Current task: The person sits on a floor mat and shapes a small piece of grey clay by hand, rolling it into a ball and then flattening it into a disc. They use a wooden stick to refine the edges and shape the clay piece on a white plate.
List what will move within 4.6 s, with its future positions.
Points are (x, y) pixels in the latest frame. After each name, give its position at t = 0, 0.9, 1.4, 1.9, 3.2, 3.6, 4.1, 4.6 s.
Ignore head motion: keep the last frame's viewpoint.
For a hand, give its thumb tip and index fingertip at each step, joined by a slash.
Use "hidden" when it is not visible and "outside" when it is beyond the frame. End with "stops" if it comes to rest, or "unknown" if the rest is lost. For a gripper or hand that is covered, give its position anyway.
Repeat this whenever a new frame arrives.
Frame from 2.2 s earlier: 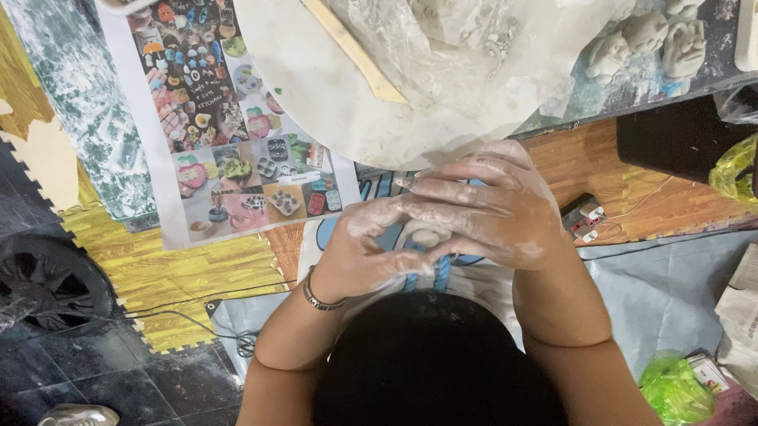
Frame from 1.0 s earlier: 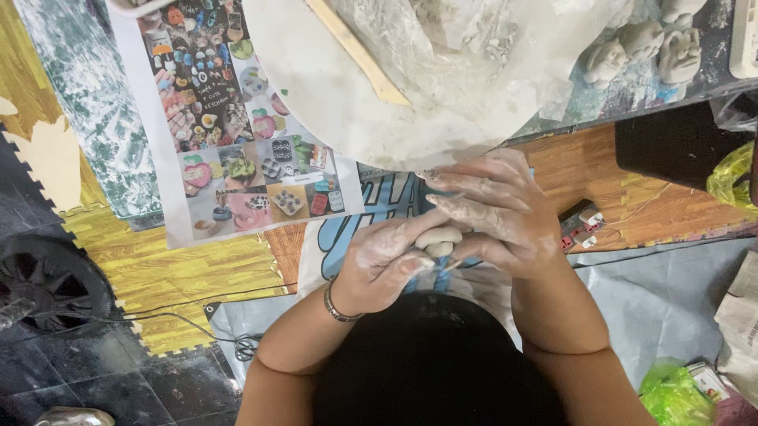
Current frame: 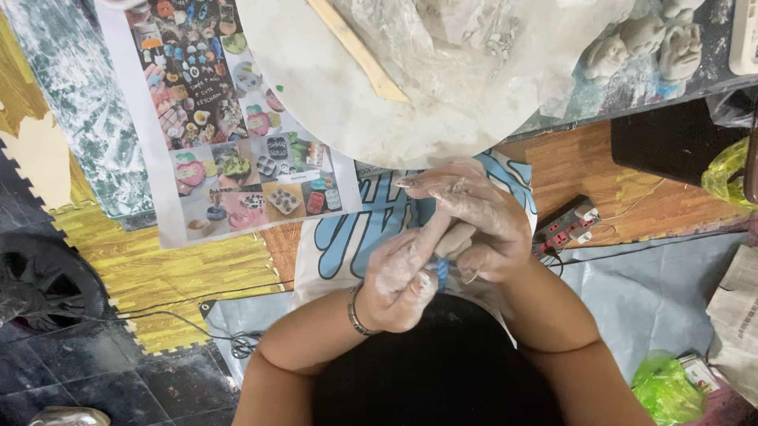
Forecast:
teardrop-shaped grey clay piece: (456, 241) (465, 268) (465, 245) (464, 240) (436, 231) (441, 228) (438, 214) (427, 217)
left hand: (431, 280)/(446, 207) (457, 274)/(457, 244) (453, 256)/(452, 224) (442, 243)/(452, 220) (416, 244)/(443, 223) (421, 235)/(446, 196) (411, 217)/(439, 194) (403, 212)/(431, 197)
right hand: (462, 283)/(436, 191) (515, 287)/(449, 227) (506, 261)/(448, 196) (479, 261)/(443, 202) (431, 266)/(432, 227) (429, 261)/(439, 208) (429, 247)/(432, 196) (427, 270)/(420, 189)

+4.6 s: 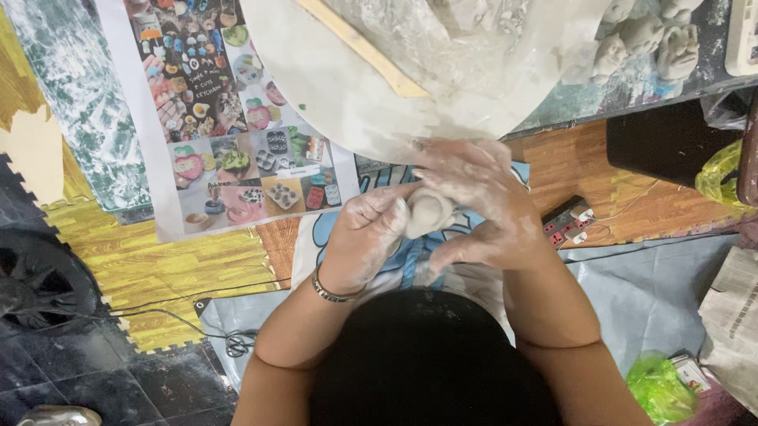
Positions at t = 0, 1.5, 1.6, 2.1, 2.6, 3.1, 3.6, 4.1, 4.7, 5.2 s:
teardrop-shaped grey clay piece: (428, 212) (460, 198) (459, 202) (433, 200) (421, 185) (437, 142) (425, 148) (422, 150) (421, 147) (424, 122)
left hand: (404, 207)/(431, 192) (362, 209)/(419, 191) (374, 206)/(421, 196) (400, 201)/(418, 201) (393, 192)/(422, 177) (340, 179)/(350, 152) (408, 174)/(405, 132) (410, 179)/(410, 137) (400, 171)/(406, 132) (395, 176)/(395, 124)
right hand: (429, 264)/(422, 183) (430, 225)/(478, 176) (430, 232)/(473, 182) (412, 224)/(419, 177) (400, 207)/(413, 156) (417, 175)/(455, 96) (431, 161)/(428, 131) (427, 157)/(418, 127) (420, 171)/(419, 135) (428, 162)/(475, 78)

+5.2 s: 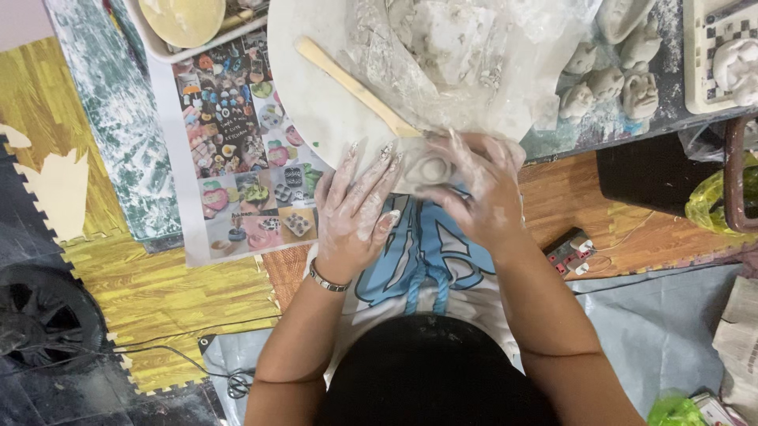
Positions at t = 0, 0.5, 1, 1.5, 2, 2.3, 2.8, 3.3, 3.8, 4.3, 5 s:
small grey clay lump: hidden hidden hidden hidden (487, 51) (452, 102) (428, 136) (410, 136) (404, 166) hidden hidden
left hand: (396, 209)/(395, 165) (391, 203)/(391, 160) (374, 192)/(376, 155) (375, 192)/(376, 153) (376, 195)/(375, 158) (378, 180)/(377, 159) (414, 142)/(433, 142) (390, 152)/(411, 147) (392, 192)/(397, 180) (354, 247)/(422, 207) (383, 271)/(414, 223)
right hand: (424, 196)/(461, 127) (503, 131)/(522, 100) (485, 78)/(499, 62) (475, 74)/(494, 55) (490, 56)/(496, 57) (467, 109)/(477, 99) (427, 156)/(437, 130) (440, 161)/(453, 121) (469, 169)/(479, 144) (413, 240)/(420, 190) (413, 238)/(414, 207)

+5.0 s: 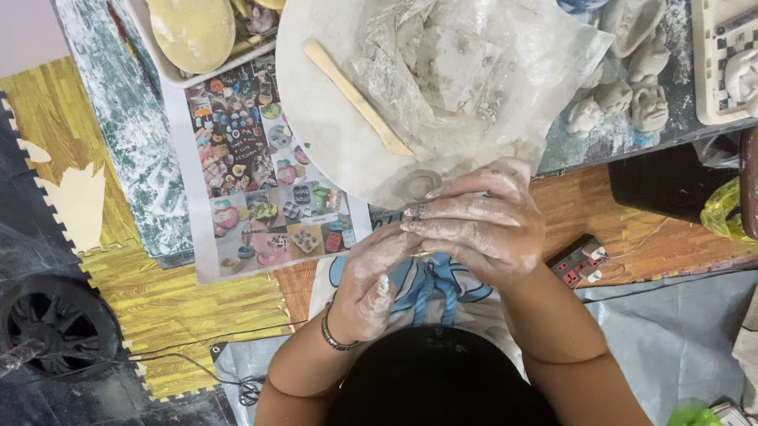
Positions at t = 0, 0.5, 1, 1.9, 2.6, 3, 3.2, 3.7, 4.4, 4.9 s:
small grey clay lump: hidden (436, 243) (425, 249) hidden (402, 233) (402, 234) (404, 234) (428, 190) (435, 187) (430, 183)
left hand: (388, 285)/(419, 237) (387, 282)/(429, 239) (394, 262)/(428, 246) (425, 266)/(427, 262) (382, 241)/(400, 228) (380, 240)/(403, 228) (384, 235)/(411, 222) (415, 182)/(441, 169) (421, 185)/(438, 172) (415, 187)/(424, 184)
right hand: (417, 252)/(418, 223) (452, 252)/(465, 223) (466, 243)/(470, 229) (432, 273)/(431, 224) (510, 101)/(528, 82) (510, 96)/(529, 90) (499, 98)/(516, 93) (439, 198)/(451, 181) (443, 196)/(452, 172) (452, 189)/(469, 158)

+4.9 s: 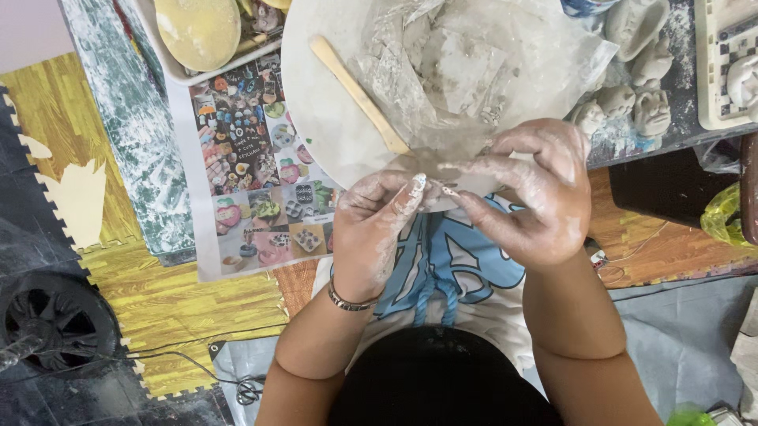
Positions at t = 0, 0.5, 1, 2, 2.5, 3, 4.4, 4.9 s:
small grey clay lump: (429, 187) (409, 208) hidden hidden hidden hidden (405, 226) (405, 226)
left hand: (414, 191)/(423, 187) (398, 209)/(405, 203) (399, 235)/(399, 231) (407, 253)/(399, 243) (378, 231)/(389, 243) (390, 231)/(403, 230) (400, 238)/(412, 239) (405, 242)/(411, 232)
right hand: (451, 193)/(467, 163) (483, 97)/(503, 92) (481, 93)/(494, 88) (484, 108)/(506, 85) (482, 118)/(503, 97) (480, 130)/(499, 108) (416, 250)/(420, 223) (419, 244)/(420, 219)

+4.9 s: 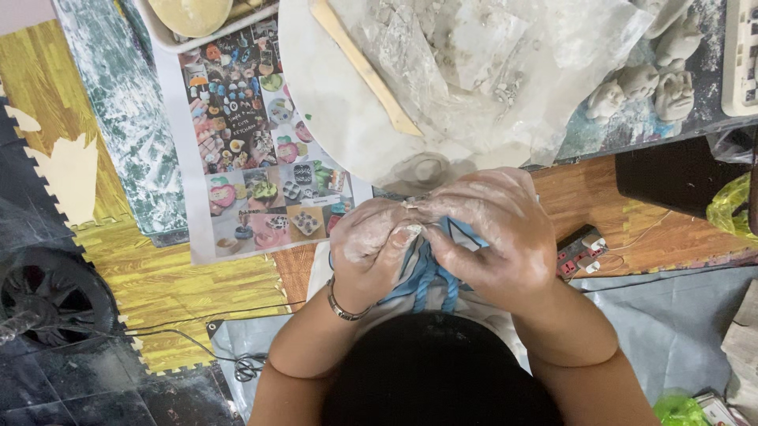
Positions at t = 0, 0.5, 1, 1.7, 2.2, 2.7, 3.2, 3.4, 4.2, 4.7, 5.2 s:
small grey clay lump: (413, 209) (416, 215) hidden hidden hidden hidden (427, 268) hidden hidden hidden hidden
left hand: (412, 226)/(418, 216) (408, 221)/(419, 209) (406, 225)/(403, 216) (377, 211)/(393, 236) (390, 216)/(400, 212) (385, 221)/(392, 218) (404, 255)/(413, 255) (466, 297)/(457, 290) (541, 334)/(478, 261) (519, 325)/(460, 275) (527, 365)/(531, 341)
right hand: (428, 228)/(431, 202) (461, 183)/(458, 167) (507, 108)/(524, 108) (506, 80)/(546, 89) (495, 54)/(506, 44) (502, 87)/(516, 66) (457, 328)/(463, 287) outside/(471, 322) outside/(696, 255) outside/(684, 281) outside/(664, 265)

